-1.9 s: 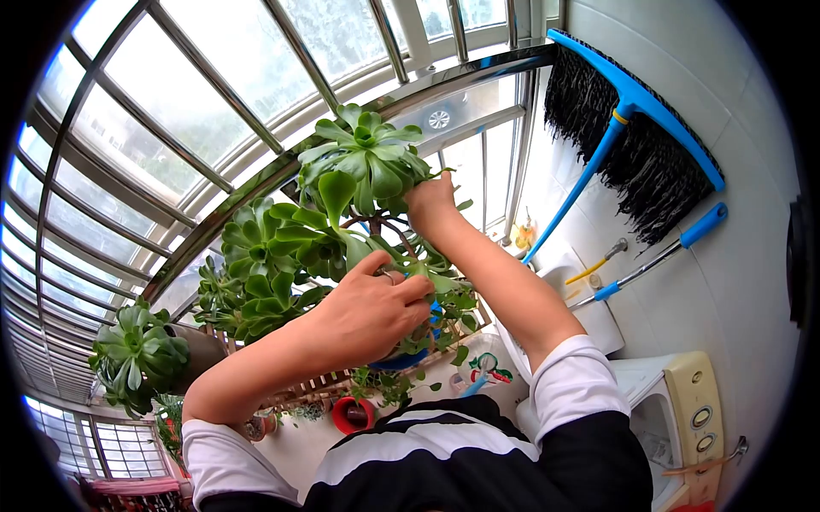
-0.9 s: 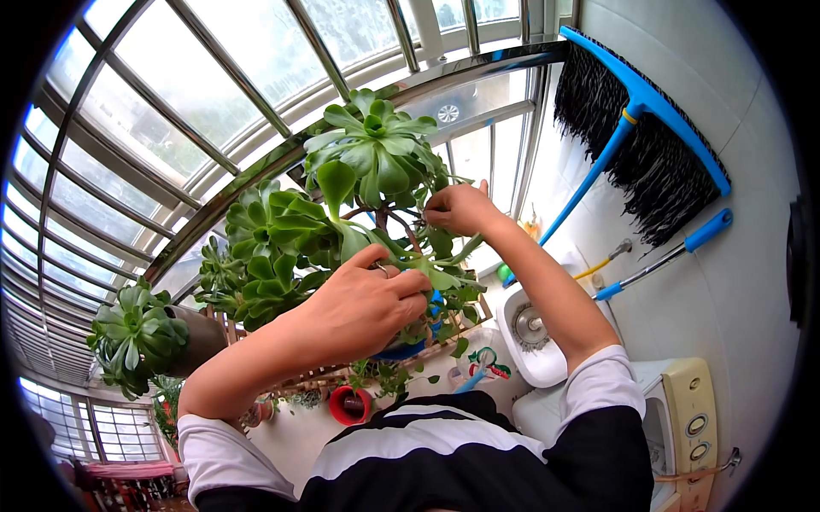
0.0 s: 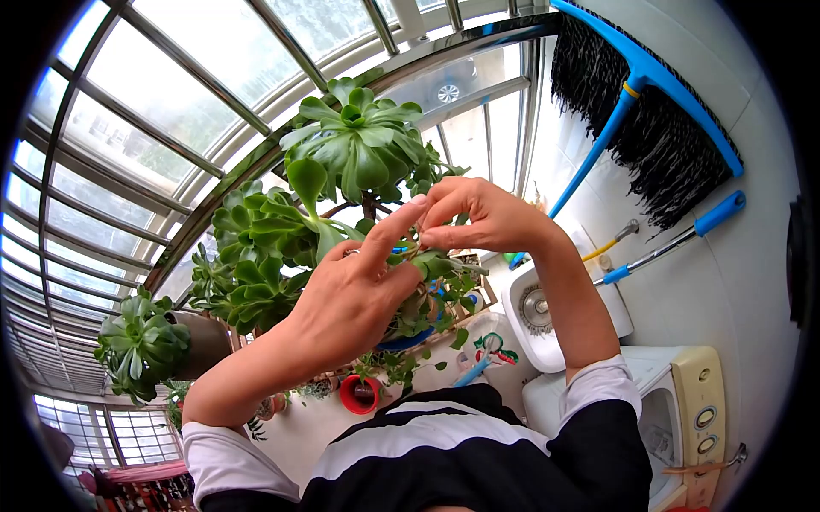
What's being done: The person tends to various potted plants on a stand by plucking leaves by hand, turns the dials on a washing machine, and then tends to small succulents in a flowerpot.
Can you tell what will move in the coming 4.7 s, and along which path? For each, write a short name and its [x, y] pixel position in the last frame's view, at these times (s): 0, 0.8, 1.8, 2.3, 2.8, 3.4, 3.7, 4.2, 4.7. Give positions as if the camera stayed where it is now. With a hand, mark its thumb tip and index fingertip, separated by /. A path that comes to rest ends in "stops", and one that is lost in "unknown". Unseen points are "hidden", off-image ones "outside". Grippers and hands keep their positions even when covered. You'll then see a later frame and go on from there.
bunch of dried succulent leaves: [413, 241] hidden hidden hidden hidden hidden hidden [229, 356] [257, 450]
left hand: [393, 293]/[401, 283] [386, 314]/[392, 307] [381, 306]/[384, 301] [390, 310]/[389, 308] [392, 310]/[390, 308] [385, 312]/[386, 310] [385, 306]/[390, 303] [230, 353]/[253, 344] [255, 458]/[267, 452]
right hand: [429, 241]/[430, 240] [410, 214]/[408, 200] [394, 200]/[396, 212] [422, 216]/[426, 207] [416, 208]/[416, 205] [410, 214]/[407, 209] [422, 193]/[422, 188] [546, 229]/[528, 231] [267, 447]/[260, 437]

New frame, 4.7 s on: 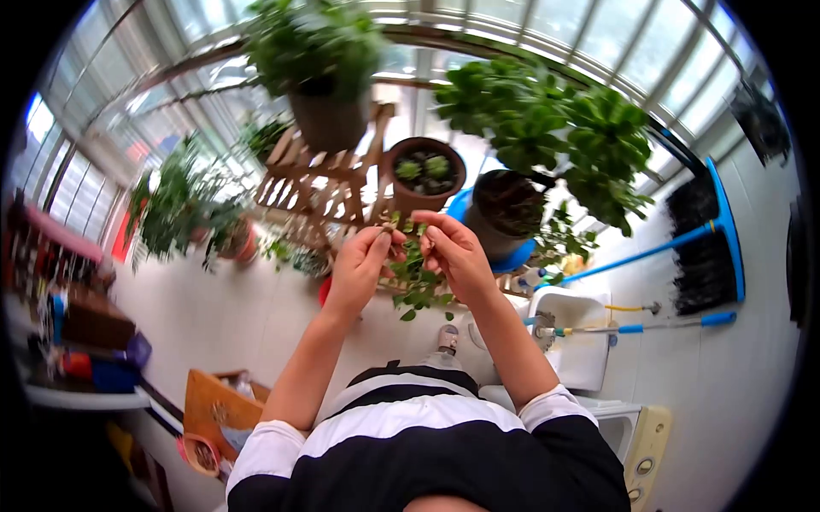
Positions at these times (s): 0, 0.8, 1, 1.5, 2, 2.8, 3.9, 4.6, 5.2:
bunch of dried succulent leaves: [395, 228] [235, 337] [221, 355] [180, 394] hidden hidden hidden hidden hidden
left hand: [386, 234]/[400, 239] [234, 345]/[239, 335] [216, 364]/[220, 353] [182, 395]/[182, 389] [197, 418]/[201, 415] [284, 280]/[284, 290] [494, 154]/[494, 137] [550, 189]/[552, 184] [584, 159]/[581, 161]
right hand: [430, 229]/[415, 217] [247, 348]/[226, 307] [235, 363]/[206, 327] [188, 406]/[166, 371] [233, 369]/[230, 357] [381, 361]/[378, 343] [532, 157]/[524, 135] [605, 204]/[622, 177] [602, 220]/[605, 200]

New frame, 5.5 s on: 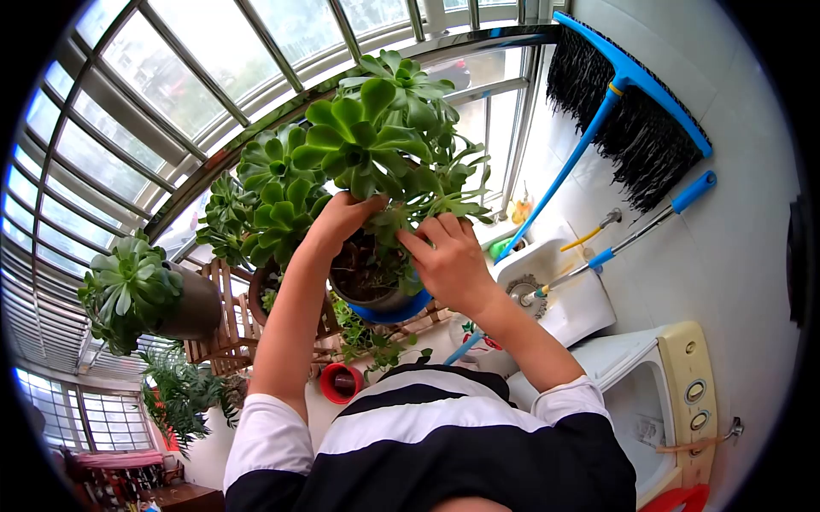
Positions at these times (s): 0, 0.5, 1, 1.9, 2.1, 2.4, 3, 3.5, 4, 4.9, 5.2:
small withered succulent leaf: hidden hidden hidden hidden hidden hidden hidden [505, 180] [428, 343] [305, 457] hidden
left hand: [381, 197]/[384, 192] [394, 206]/[386, 196] [387, 205]/[384, 195] [377, 206]/[375, 210] [372, 216]/[366, 215] [365, 234]/[361, 233] [383, 265]/[386, 268] [432, 285]/[439, 284] [419, 340]/[428, 336] [306, 444]/[307, 442] [295, 489]/[293, 486]
right hand: [422, 255]/[404, 234] [417, 260]/[401, 239] [477, 208]/[465, 205] [422, 188]/[422, 189] [425, 190]/[422, 188] [422, 185]/[417, 181] [416, 164]/[409, 154] [503, 188]/[499, 190] [433, 346]/[432, 341] [300, 463]/[291, 458] [324, 460]/[318, 457]

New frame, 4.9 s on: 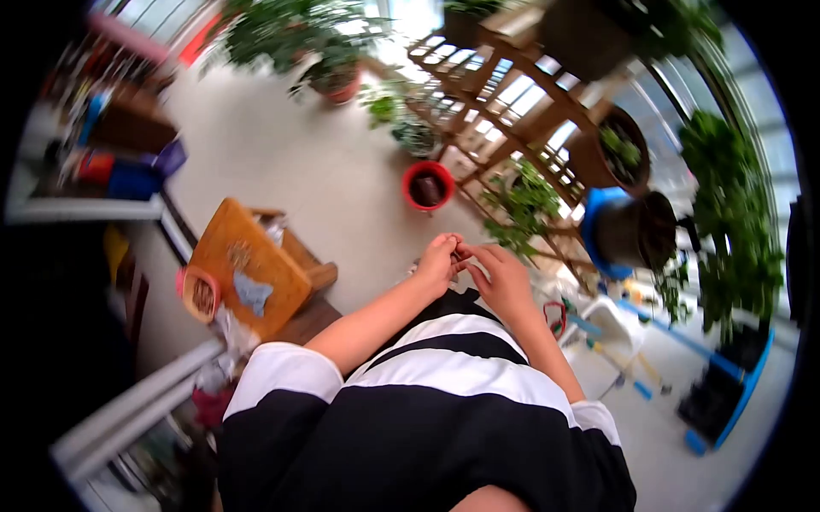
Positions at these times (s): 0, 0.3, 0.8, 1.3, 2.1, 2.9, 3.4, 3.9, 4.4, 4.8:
left hand: [453, 236]/[459, 237] [319, 233]/[319, 228] [220, 260]/[223, 258] [205, 220]/[209, 220] [486, 176]/[471, 179] [535, 202]/[539, 198] [546, 203]/[544, 199] [545, 199]/[550, 192] [545, 197]/[548, 191] [548, 192]/[551, 189]
right hand: [472, 266]/[469, 249] [473, 281]/[466, 270] [438, 261]/[432, 252] [438, 285]/[436, 276] [469, 303]/[471, 295] [455, 264]/[457, 259] [527, 236]/[537, 230] [520, 224]/[531, 218] stops

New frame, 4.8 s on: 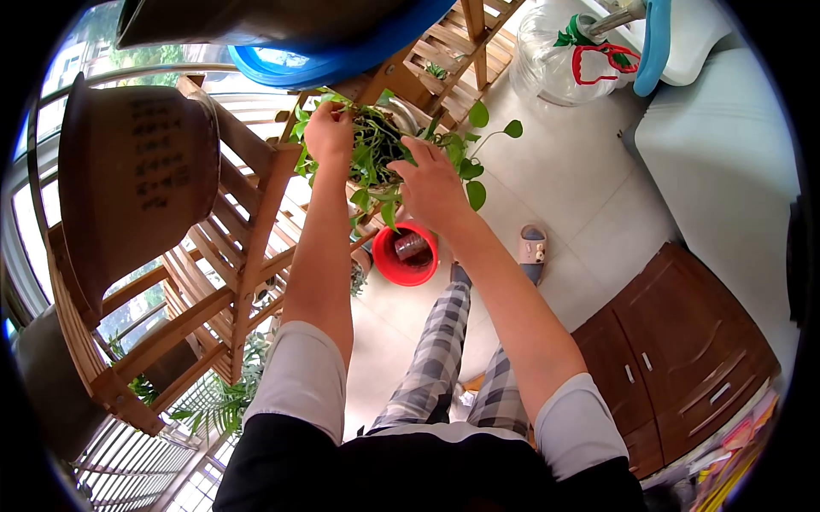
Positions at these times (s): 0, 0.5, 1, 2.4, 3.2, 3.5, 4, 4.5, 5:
left hand: [344, 116]/[339, 111] [359, 110]/[348, 106] [339, 143]/[331, 143] [340, 199]/[344, 188] [453, 211]/[467, 206] [441, 140]/[434, 149] [434, 155]/[432, 156] [433, 155]/[432, 156] [428, 163]/[422, 161]
right hand: [406, 182]/[393, 162] [411, 168]/[399, 145] [393, 159]/[393, 121] [455, 183]/[452, 159] [530, 292]/[523, 275] [541, 291]/[534, 276] [538, 272]/[532, 257] [525, 263]/[518, 246] [520, 263]/[514, 247]

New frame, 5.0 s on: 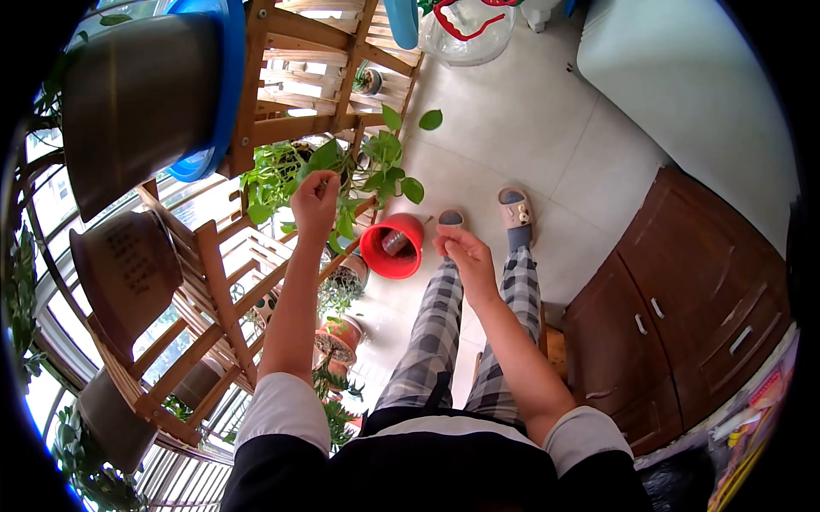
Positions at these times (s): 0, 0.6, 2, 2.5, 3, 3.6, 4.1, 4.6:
left hand: [336, 179]/[332, 179] [286, 185]/[286, 185] outside [525, 502]/[544, 495] [619, 478]/[601, 466] unknown
right hand: [446, 243]/[438, 228] [437, 249]/[428, 231] [535, 469]/[537, 468] [514, 435]/[516, 438] [551, 414]/[558, 403] unknown

